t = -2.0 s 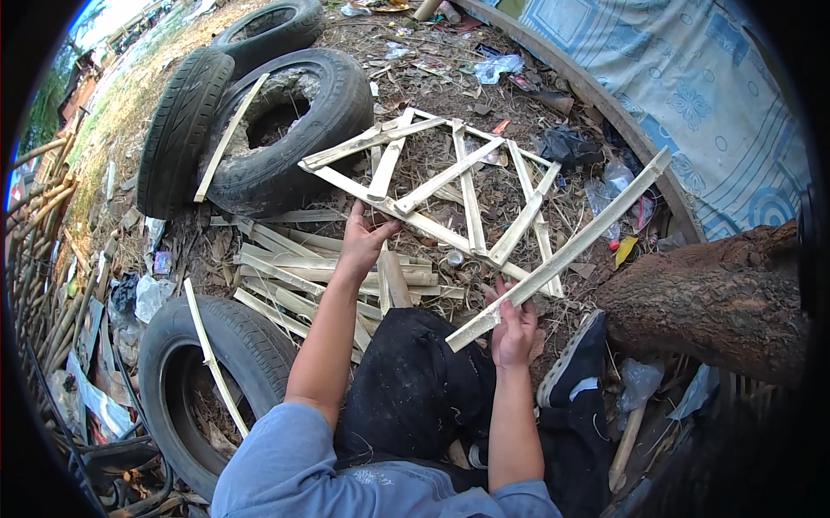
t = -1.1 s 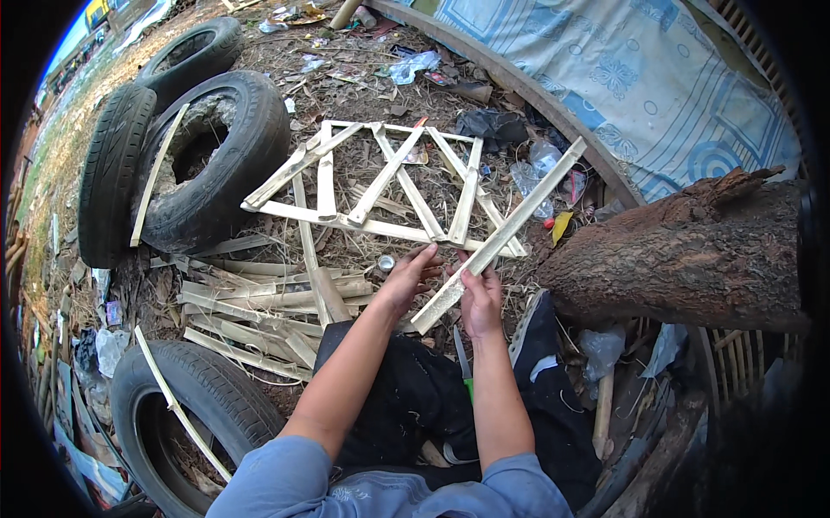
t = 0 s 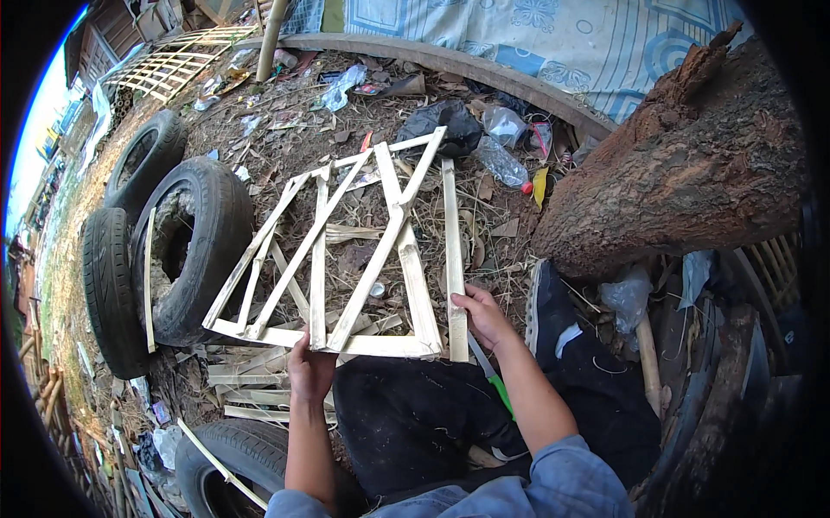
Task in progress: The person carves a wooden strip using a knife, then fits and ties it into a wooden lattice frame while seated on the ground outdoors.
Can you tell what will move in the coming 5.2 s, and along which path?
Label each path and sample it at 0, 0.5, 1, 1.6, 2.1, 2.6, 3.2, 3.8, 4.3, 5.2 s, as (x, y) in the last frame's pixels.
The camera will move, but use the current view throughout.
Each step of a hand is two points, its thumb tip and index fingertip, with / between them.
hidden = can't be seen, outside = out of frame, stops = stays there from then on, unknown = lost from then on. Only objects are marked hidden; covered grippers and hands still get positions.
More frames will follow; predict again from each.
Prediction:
wooden lattice frame: (340, 249) (340, 245) (350, 244) (362, 248) (337, 232) (349, 245) (349, 247) (368, 252) (361, 254) (373, 232)
flat wooden strip: (454, 256) (444, 240) (452, 245) (451, 262) (438, 253) (439, 267) (440, 268) (457, 257) (456, 254) (477, 235)
left hand: (303, 333)/(317, 319) (312, 328)/(328, 318) (349, 320)/(360, 318) (337, 323)/(357, 324) (295, 316)/(315, 312) (309, 323)/(326, 322) (311, 325)/(327, 326) (344, 319)/(360, 348) (334, 306)/(357, 314) (323, 275)/(344, 279)
right hand: (453, 296)/(446, 291) (441, 282)/(434, 275) (450, 285)/(445, 280) (448, 310)/(446, 306) (435, 302)/(430, 297) (436, 308)/(432, 303) (438, 308)/(433, 305) (453, 295)/(450, 291) (452, 280)/(450, 275) (453, 289)/(446, 272)

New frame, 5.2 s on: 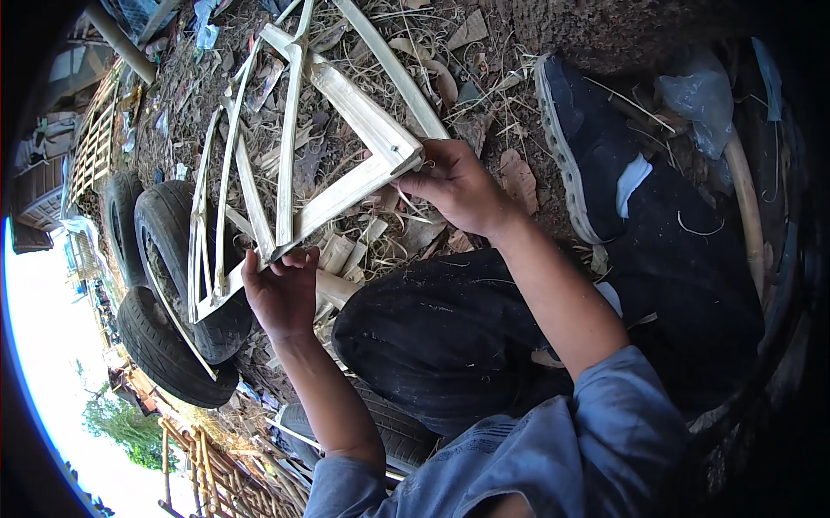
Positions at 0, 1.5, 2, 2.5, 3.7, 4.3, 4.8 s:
wooden lattice frame: (272, 155) (299, 155) (283, 156) (292, 150) (294, 143) (261, 116) (290, 113)
flat wooden strip: (396, 71) (399, 81) (383, 71) (366, 57) (386, 65) (371, 13) (386, 35)
left hand: (246, 253)/(264, 244) (336, 233)/(362, 252) (407, 195)/(341, 163) (385, 176)/(359, 167) (388, 164)/(363, 162) (327, 117)/(323, 133) (369, 112)/(353, 129)
right hand: (391, 183)/(372, 158) (479, 183)/(476, 168) (479, 156)/(468, 148) outside (431, 111)/(439, 106) (417, 70)/(418, 72) (414, 64)/(415, 68)

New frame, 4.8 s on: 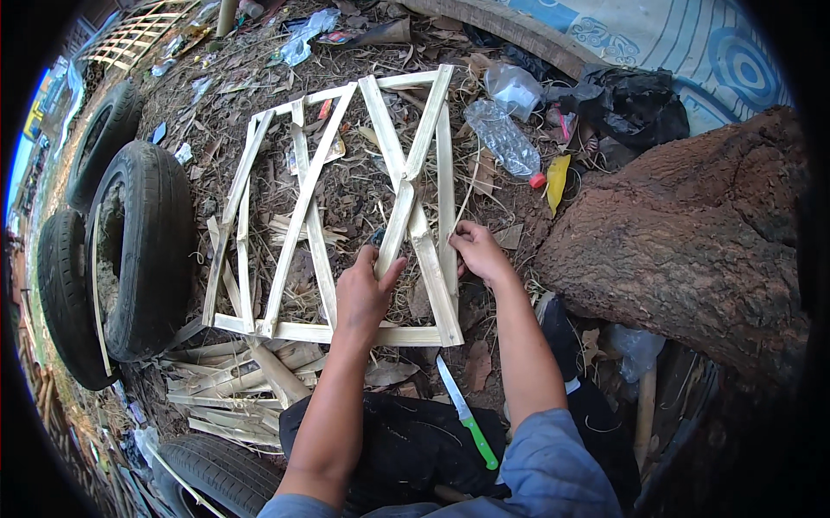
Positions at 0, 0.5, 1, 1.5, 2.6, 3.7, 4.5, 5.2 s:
wooden lattice frame: (335, 214) (340, 214) (353, 212) (350, 222) (335, 225) (325, 228) (337, 221) (342, 227)
flat wooden strip: (446, 201) (446, 203) (441, 210) (445, 217) (448, 224) stops
left hand: (401, 262)/(376, 263) (399, 264)/(377, 268) (393, 264)/(374, 267) (398, 266)/(372, 266) (406, 332)/(414, 325) (411, 334)/(413, 334) (401, 334)/(404, 330) (395, 343)/(396, 322)
right hand: (448, 235)/(445, 237) (445, 242)/(443, 247) (442, 246)/(441, 249) (447, 252)/(449, 250) (445, 342)/(449, 343) (451, 341)/(451, 347) (446, 339)/(447, 344) (438, 342)/(439, 348)

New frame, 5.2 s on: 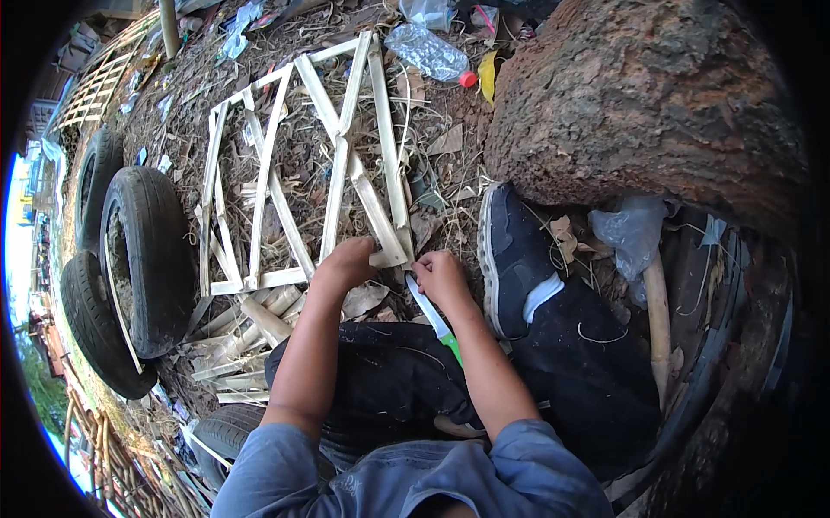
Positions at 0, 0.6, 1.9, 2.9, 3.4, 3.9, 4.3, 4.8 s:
green-handled knife: (441, 329) (441, 329) (441, 329) (441, 329) (447, 327) (472, 329) (507, 291) (446, 180)
left hand: (371, 272)/(370, 252) (395, 274)/(382, 254) (377, 260)/(377, 255) (385, 257)/(387, 250) (387, 256)/(388, 247) (384, 264)/(377, 233) (295, 372)/(274, 359) (279, 332)/(273, 318)
right hand: (414, 264)/(418, 270) (422, 262)/(425, 270) (446, 334)/(457, 317) (427, 268)/(430, 235) (458, 352)/(472, 324) (481, 373)/(496, 364) (512, 369)/(521, 357) (521, 419)/(554, 380)

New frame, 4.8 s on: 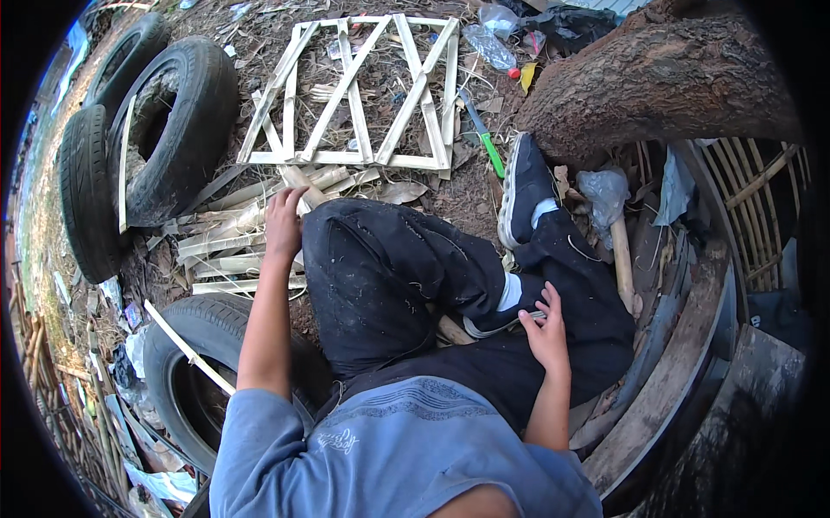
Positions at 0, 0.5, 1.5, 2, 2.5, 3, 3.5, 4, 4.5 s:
thick wooden stick: (622, 259) (622, 259) (648, 246) (629, 248) (700, 242) (561, 208) (516, 229) (511, 207) (508, 183)
clear plastic bag: (603, 197) (603, 197) (611, 187) (558, 189) (518, 181) (250, 115) (224, 147) stops
clear plastic bag: hidden hidden hidden hidden (484, 208) (425, 166) (356, 155) (260, 154) (260, 154)
left hand: (305, 214)/(304, 199) (312, 196)/(312, 185) (374, 232)/(376, 205) (419, 189)/(414, 173) (494, 203)/(492, 176) (327, 137)/(312, 107) (337, 145)/(340, 140) (411, 170)/(411, 167) (414, 165)/(417, 166)
right hand: (521, 312)/(548, 280) (545, 348)/(568, 323) (643, 302)/(663, 295) (651, 314)/(687, 296) (665, 321)/(697, 311) (578, 299)/(596, 282) (514, 291)/(525, 282) (504, 270)/(501, 262) (489, 234)/(493, 221)

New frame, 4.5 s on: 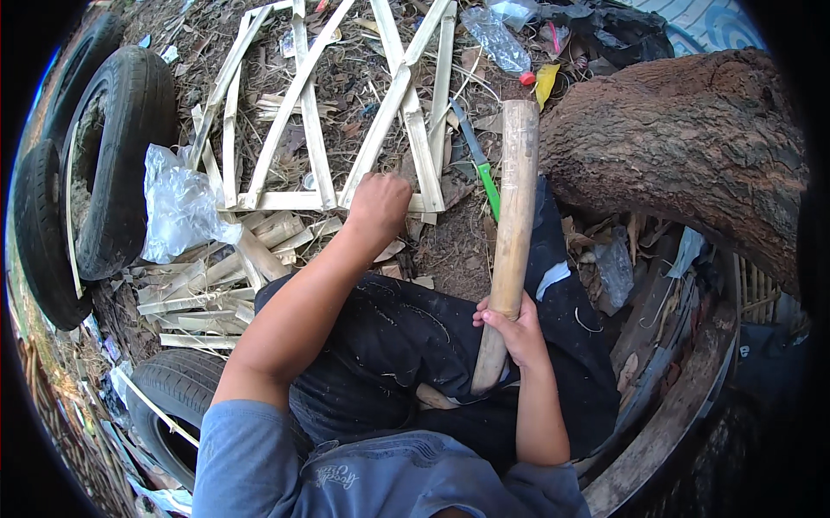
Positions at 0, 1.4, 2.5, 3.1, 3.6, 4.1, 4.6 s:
wooden lattice frame: (327, 106) (314, 86) (314, 92) stops
flat wooden strip: (441, 101) (441, 101) (440, 76) (427, 95) (426, 103) stops
green-handled knife: (479, 159) (468, 134) (491, 170) stops
thick wooden stick: (511, 246) (481, 159) stops
left hand: (390, 202)/(393, 203) (384, 116)/(356, 122) (376, 127)/(350, 130) (367, 127)/(344, 132) (369, 128)/(346, 133) (373, 125)/(349, 131) (378, 141)/(369, 123)
right hand: (481, 312)/(487, 288) (461, 176)/(467, 167) (419, 151)/(428, 144) (426, 148)/(431, 140) (422, 157)/(427, 148) stops

